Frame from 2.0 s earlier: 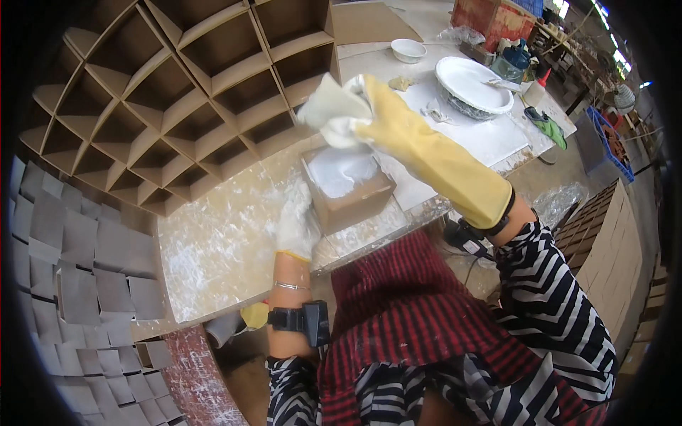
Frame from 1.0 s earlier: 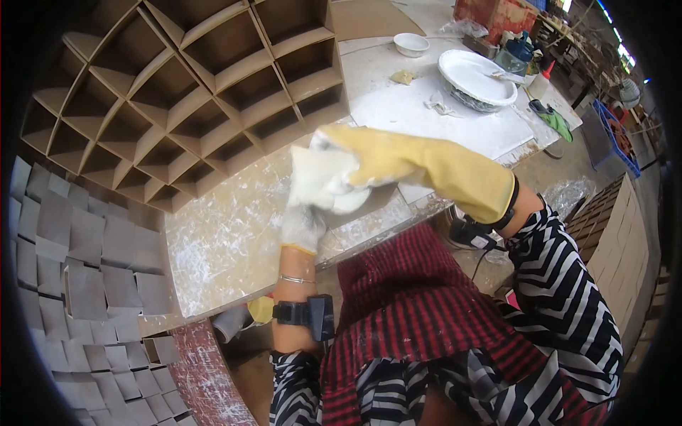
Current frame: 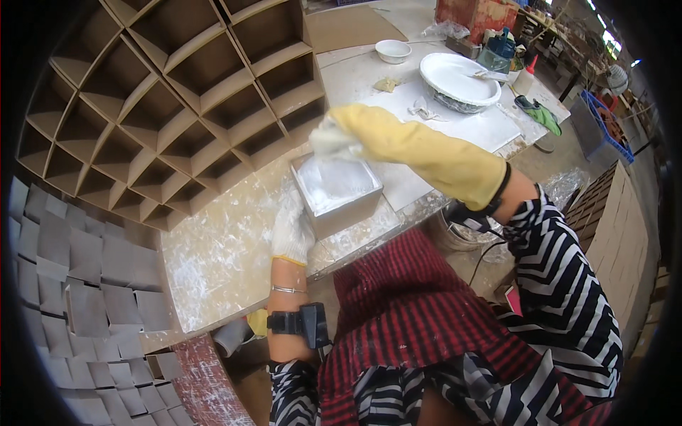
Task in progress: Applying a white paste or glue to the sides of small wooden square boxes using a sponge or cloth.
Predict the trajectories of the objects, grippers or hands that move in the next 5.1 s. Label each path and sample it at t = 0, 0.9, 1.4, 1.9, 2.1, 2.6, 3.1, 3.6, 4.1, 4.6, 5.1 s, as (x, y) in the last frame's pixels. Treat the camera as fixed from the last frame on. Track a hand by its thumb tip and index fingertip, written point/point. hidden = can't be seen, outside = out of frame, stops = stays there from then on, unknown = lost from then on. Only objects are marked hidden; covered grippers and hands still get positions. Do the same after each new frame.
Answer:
paste-covered white sponge: (335, 142) (282, 155) (285, 150) (336, 129) (323, 158) (342, 147) (340, 148) (335, 117) (343, 151) (327, 198) (347, 195)
right hand: (345, 159)/(328, 129) (303, 163)/(286, 134) (302, 162)/(284, 132) (353, 138)/(337, 108) (351, 160)/(318, 145) (357, 146)/(337, 137) (361, 146)/(341, 139) (351, 128)/(328, 111) (359, 167)/(329, 143) (347, 191)/(315, 179) (376, 190)/(333, 183)

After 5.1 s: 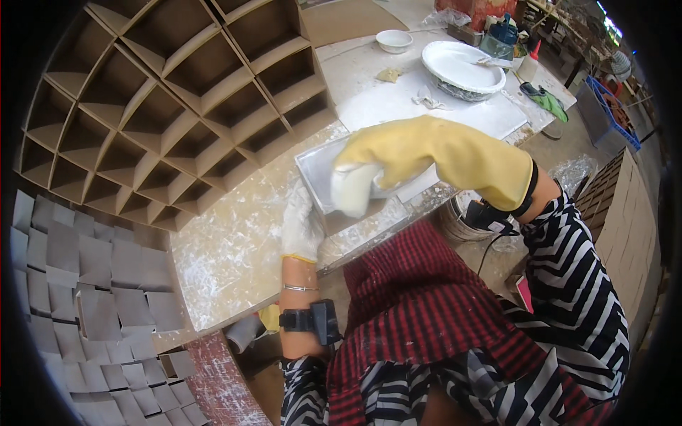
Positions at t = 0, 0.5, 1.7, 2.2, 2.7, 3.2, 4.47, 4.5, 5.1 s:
small square wooden box: (339, 184) (340, 181) (372, 194) (375, 197) (376, 195) (368, 196) (333, 191) (330, 196) (330, 189)
paste-covered white sponge: (354, 189) (387, 191) (427, 215) (434, 219) (426, 232) (432, 230) (344, 145) (345, 156) (339, 210)
left hand: (304, 188)/(313, 173) (306, 185)/(315, 171) (341, 188)/(313, 161) (347, 188)/(314, 162) (352, 188)/(317, 161) (341, 192)/(309, 165) (349, 221)/(310, 183) (345, 223)/(305, 187) (346, 225)/(293, 200)
right hand: (383, 182)/(339, 177) (408, 190)/(373, 179) (449, 222)/(430, 202) (445, 231)/(429, 204) (440, 238)/(418, 208) (439, 245)/(414, 206) (353, 157)/(343, 122) (354, 161)/(342, 123) (356, 210)/(337, 196)

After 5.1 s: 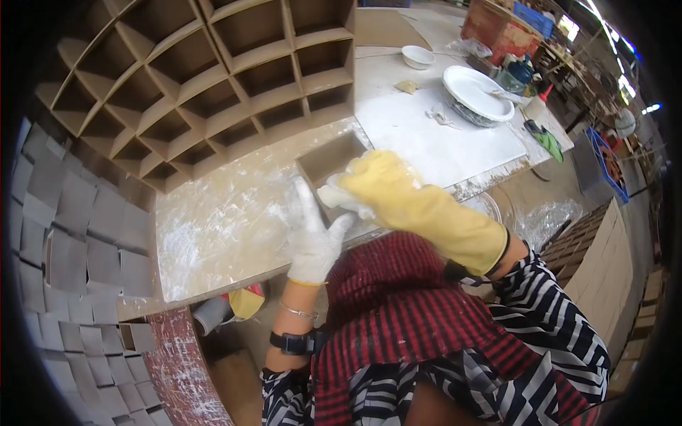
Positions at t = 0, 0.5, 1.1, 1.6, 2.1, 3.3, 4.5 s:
small square wooden box: (335, 179) (343, 192) (340, 197) (341, 176) (337, 180) (296, 194) (306, 153)
paste-covered white sponge: (344, 197) (315, 160) (285, 196) (297, 127) (335, 127) (439, 174) (318, 198)
left hand: (343, 216)/(296, 182) (348, 212)/(311, 184) (343, 219)/(308, 191) (344, 211)/(337, 179) (334, 212)/(328, 184) (297, 183)/(306, 173) (293, 161)/(291, 147)
right hand: (360, 200)/(345, 183) (327, 174)/(303, 147) (315, 198)/(296, 174) (304, 132)/(293, 122) (333, 133)/(329, 110) (444, 169)/(438, 149) (334, 189)/(325, 149)

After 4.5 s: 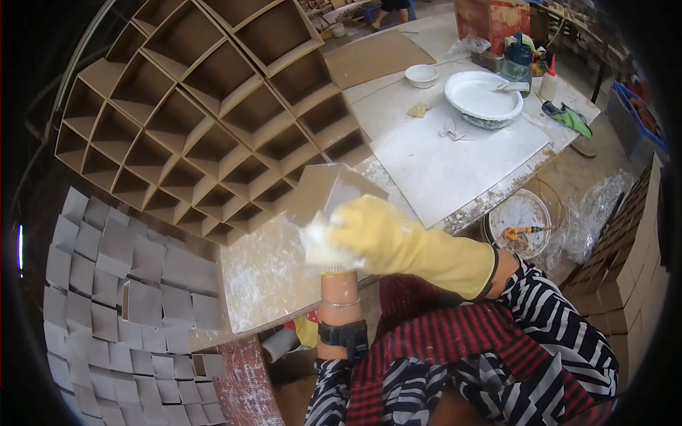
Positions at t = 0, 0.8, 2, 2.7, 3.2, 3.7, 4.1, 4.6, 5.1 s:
small square wooden box: (334, 199) (327, 203) (359, 222) (367, 235) (362, 239) (355, 239) (349, 221) (327, 221) (336, 228)
paste-covered white sponge: (328, 244) (338, 208) (348, 151) (334, 255) (337, 248) (354, 215) (368, 142) (379, 152) (325, 211)
left hand: (322, 209)/(320, 196) (305, 218)/(321, 200) (309, 218)/(338, 206) (334, 225)/(348, 210) (329, 226)/(346, 211) (316, 224)/(339, 210) (311, 230)/(327, 210) (293, 237)/(300, 218) (350, 221)/(309, 207)
right hand: (345, 233)/(323, 207) (343, 224)/(326, 200) (353, 164)/(338, 133) (340, 248)/(315, 233) (355, 241)/(325, 231) (366, 216)/(340, 200) (380, 136)/(366, 116) (380, 147)/(369, 135) (333, 224)/(325, 176)

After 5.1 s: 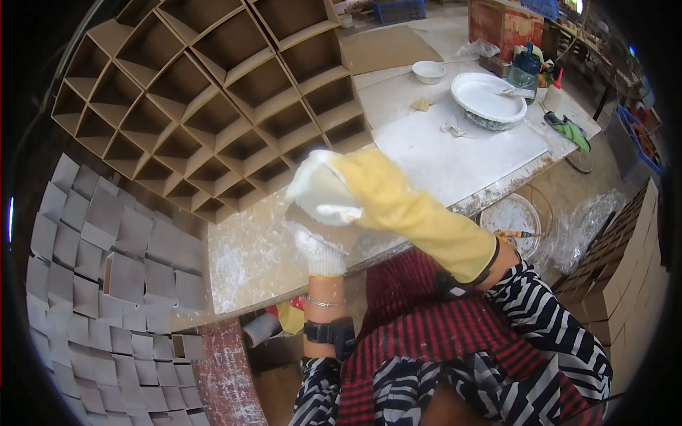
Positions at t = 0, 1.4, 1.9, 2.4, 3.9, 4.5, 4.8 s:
small square wooden box: (328, 213) (350, 211) (350, 217) (351, 214) (349, 211) (349, 227) (335, 211)
paste-covered white sponge: (322, 191) (338, 146) (348, 186) (355, 184) (346, 266) (360, 174) (377, 145)
left hand: (342, 206)/(302, 189) (305, 204)/(327, 189) (311, 202)/(328, 189) (324, 204)/(341, 193) (320, 214)/(339, 202) (319, 221)/(332, 206) (299, 215)/(315, 197)
right hand: (329, 205)/(325, 155) (333, 163)/(338, 120) (350, 208)/(329, 155) (345, 193)/(318, 170) (336, 253)/(310, 246) (352, 181)/(322, 163) (371, 152)/(356, 90)

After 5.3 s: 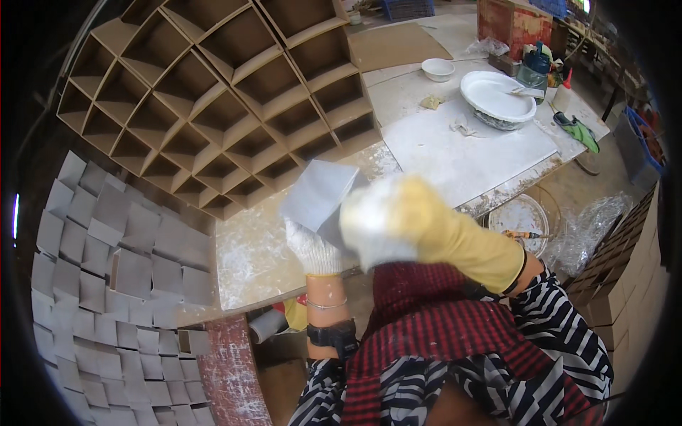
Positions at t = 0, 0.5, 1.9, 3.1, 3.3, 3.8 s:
small square wooden box: (327, 203) (339, 213) (338, 205) (334, 201) (331, 203) (349, 217)
paste-covered white sponge: (375, 226) (365, 181) (356, 128) (356, 199) (377, 162) (349, 198)
left hand: (287, 208)/(306, 187) (290, 205)/(313, 182) (298, 210)/(315, 190) (298, 204)/(321, 180) (290, 206)/(314, 181) (305, 215)/(327, 197)
right hand: (374, 239)/(352, 215) (353, 179)/(328, 162) (357, 141)/(322, 64) (356, 201)/(327, 165) (360, 177)/(347, 125) (347, 198)/(314, 158)

